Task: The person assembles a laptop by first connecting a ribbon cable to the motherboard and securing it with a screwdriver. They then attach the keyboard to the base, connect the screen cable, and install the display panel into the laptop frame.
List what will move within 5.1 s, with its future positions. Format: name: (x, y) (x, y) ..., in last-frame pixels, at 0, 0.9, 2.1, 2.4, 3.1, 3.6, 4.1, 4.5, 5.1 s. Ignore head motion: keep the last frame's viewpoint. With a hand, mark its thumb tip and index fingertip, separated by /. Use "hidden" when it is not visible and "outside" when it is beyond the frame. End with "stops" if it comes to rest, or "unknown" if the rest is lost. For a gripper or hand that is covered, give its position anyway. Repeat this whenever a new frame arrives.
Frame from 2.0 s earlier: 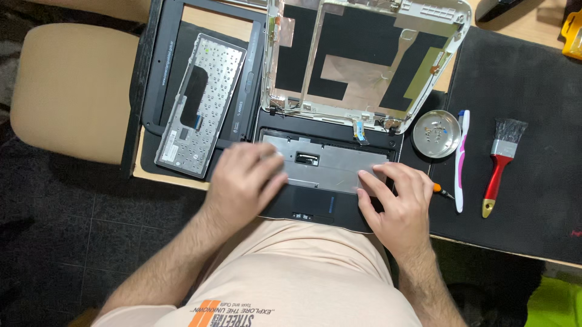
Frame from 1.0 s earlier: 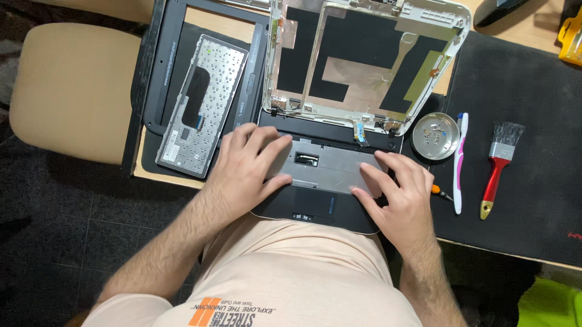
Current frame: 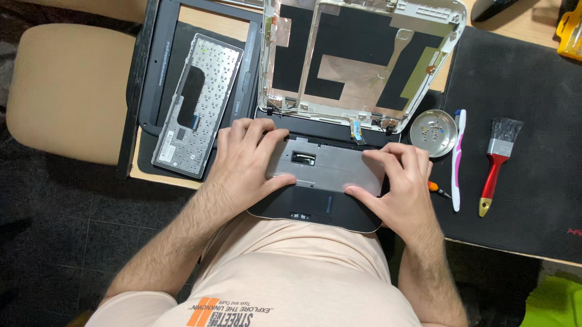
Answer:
left hand: (293, 179)/(285, 136) (279, 167)/(261, 134) (277, 172)/(267, 142) (273, 173)/(267, 145) (269, 160)/(280, 142) (279, 171)/(279, 141) (278, 169)/(276, 141) (287, 171)/(282, 143) (286, 170)/(284, 142)
right hand: (350, 185)/(366, 154) (356, 187)/(362, 169) (354, 187)/(355, 170) (355, 189)/(354, 171) (347, 189)/(346, 171) (344, 189)/(341, 166) (352, 185)/(348, 166) (330, 182)/(325, 162) (306, 194)/(305, 164)

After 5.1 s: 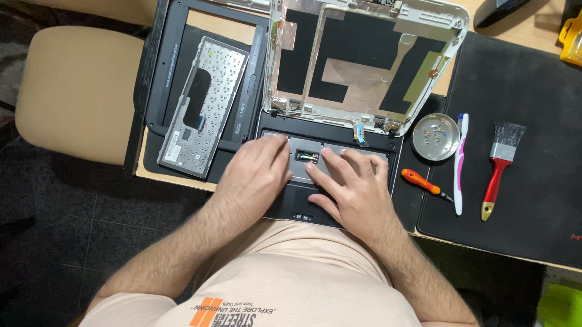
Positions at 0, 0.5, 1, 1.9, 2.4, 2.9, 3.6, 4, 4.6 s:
left hand: (290, 171)/(288, 144) (264, 151)/(277, 134) (262, 162)/(276, 149) (268, 166)/(274, 157) (274, 168)/(282, 152) (277, 168)/(283, 153) (291, 173)/(284, 147) (295, 176)/(291, 153) (283, 179)/(272, 173)
right hand: (309, 195)/(309, 166) (305, 205)/(306, 168) (296, 222)/(302, 168) (303, 229)/(304, 169) (302, 225)/(307, 168) (302, 225)/(311, 168) (300, 225)/(308, 168) (306, 216)/(321, 176) (326, 207)/(335, 179)

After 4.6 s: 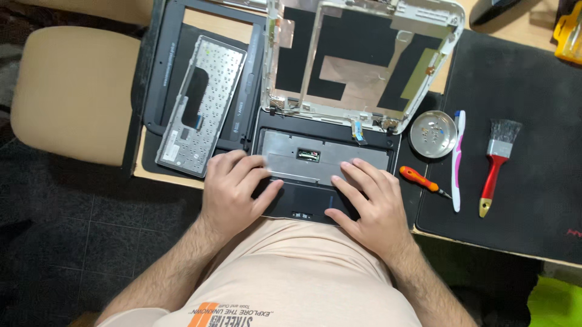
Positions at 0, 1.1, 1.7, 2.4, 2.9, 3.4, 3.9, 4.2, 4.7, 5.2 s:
left hand: (281, 179)/(270, 174) (289, 181)/(277, 158) (274, 193)/(261, 173) (303, 192)/(290, 156) (304, 190)/(292, 156) (304, 187)/(292, 158) (308, 156)/(303, 154) (305, 162)/(304, 158) (299, 163)/(302, 151) (299, 163)/(303, 153)
right hand: (324, 206)/(332, 178) (330, 198)/(335, 185) (332, 196)/(335, 184) (332, 196)/(336, 184) (329, 200)/(328, 175) (324, 196)/(327, 178) (326, 191)/(327, 179) stops

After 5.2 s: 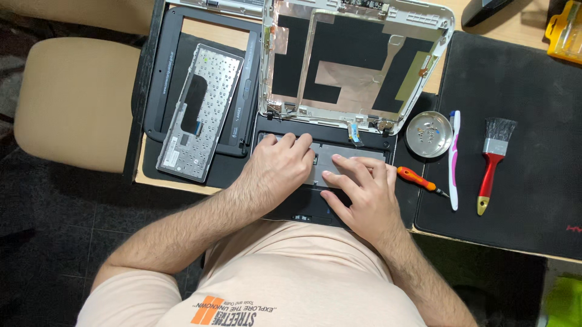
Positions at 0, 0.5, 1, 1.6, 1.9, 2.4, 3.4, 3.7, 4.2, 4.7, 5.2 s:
small laptop keyboard with silver backing: (200, 113) (200, 113) (200, 113) (200, 113) (200, 107) (200, 113) (314, 197) (311, 204) (320, 200) (314, 198) (308, 200)
left hand: (298, 163)/(302, 153) (301, 160)/(299, 155) (299, 195)/(281, 205) (228, 149)/(208, 145) (215, 153)/(166, 109) (206, 178)/(157, 122) (249, 187)/(259, 188) (242, 190)/(262, 190) (302, 201)/(297, 194) (307, 171)/(309, 168) (295, 170)/(303, 170)
right hand: (325, 190)/(327, 178) (355, 190)/(362, 211) (413, 209)/(393, 221) (382, 187)/(388, 188) (375, 188)/(382, 189) (372, 186)/(379, 187) (368, 202)/(370, 200) (355, 221)/(359, 214) (348, 212)/(353, 196) (320, 180)/(315, 171) (315, 176)/(307, 173)

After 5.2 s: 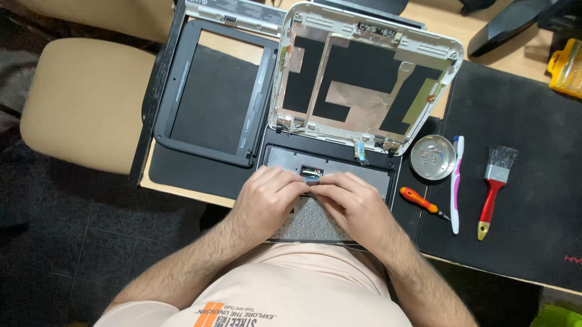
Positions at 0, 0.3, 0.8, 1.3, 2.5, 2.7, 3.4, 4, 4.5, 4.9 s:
left hand: (300, 185)/(309, 187) (300, 187)/(309, 184) (304, 185)/(310, 181) (304, 180)/(300, 180) (315, 211)/(308, 185) (316, 211)/(309, 183) (322, 216)/(311, 191) (326, 219)/(317, 189) (328, 223)/(316, 186) (332, 228)/(316, 190)

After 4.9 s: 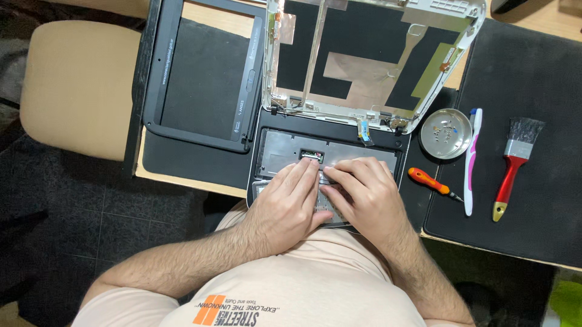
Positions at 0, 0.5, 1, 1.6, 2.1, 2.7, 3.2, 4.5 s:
right hand: (327, 184)/(325, 172) (327, 183)/(326, 173) (327, 183)/(327, 172) (331, 182)/(321, 160) (310, 168)/(314, 163) (295, 179)/(313, 164) (310, 183)/(323, 167) (295, 203)/(313, 161)

